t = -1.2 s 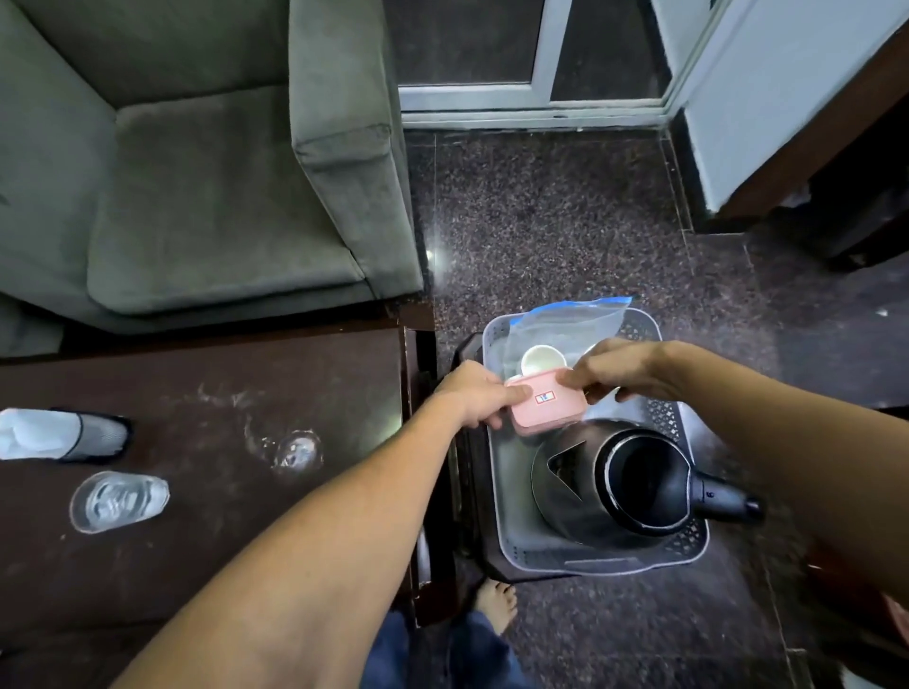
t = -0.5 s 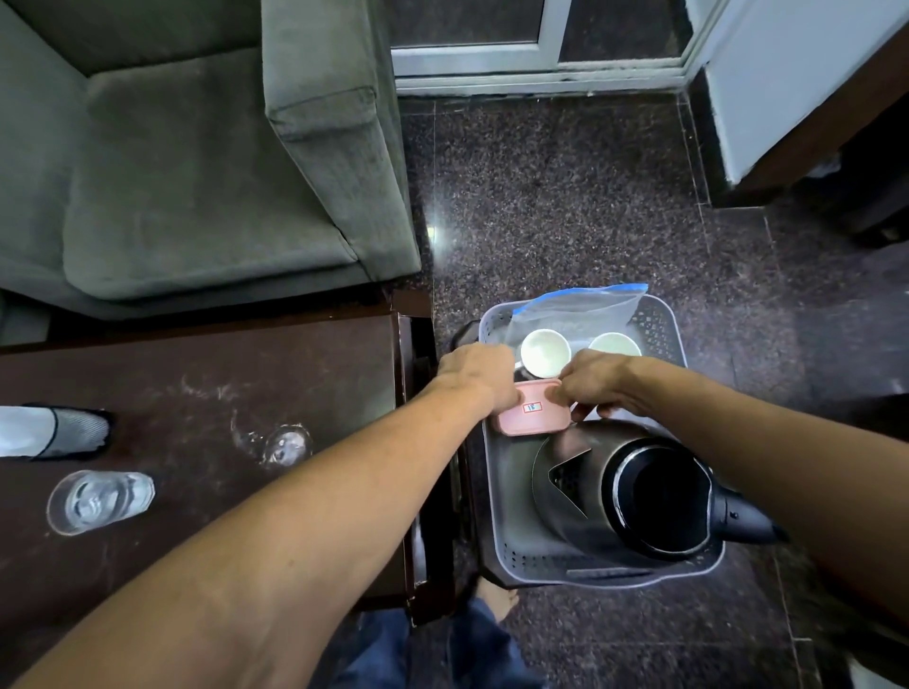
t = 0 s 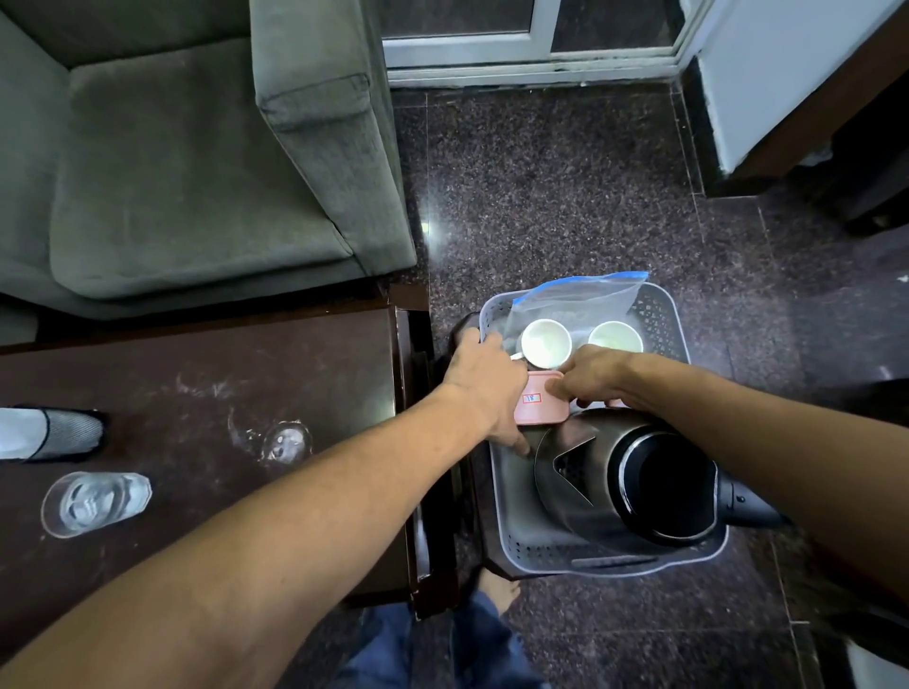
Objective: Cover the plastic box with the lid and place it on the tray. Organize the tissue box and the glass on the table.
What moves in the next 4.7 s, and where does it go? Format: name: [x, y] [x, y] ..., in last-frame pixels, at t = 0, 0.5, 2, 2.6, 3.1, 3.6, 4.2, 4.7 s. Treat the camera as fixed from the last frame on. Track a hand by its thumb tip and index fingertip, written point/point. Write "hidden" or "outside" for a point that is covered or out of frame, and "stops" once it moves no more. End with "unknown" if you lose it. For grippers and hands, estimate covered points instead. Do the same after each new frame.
black tissue holder with white tissues: [54, 435] [54, 435] [54, 435] [37, 433] outside stops
clear drinking glass: [95, 501] [95, 501] [95, 501] [95, 501] [95, 501] [95, 501] [86, 504] [83, 465]
left hand: [528, 449]/[501, 389] [507, 445]/[496, 386] outside [23, 470]/outside outside [19, 468]/outside [67, 554]/[57, 481] [93, 502]/[72, 445]
right hand: [550, 387]/[559, 397] [547, 386]/[566, 394] outside [42, 456]/[42, 420] outside [26, 432]/[38, 406] [137, 519]/[126, 470] [103, 488]/[77, 448]

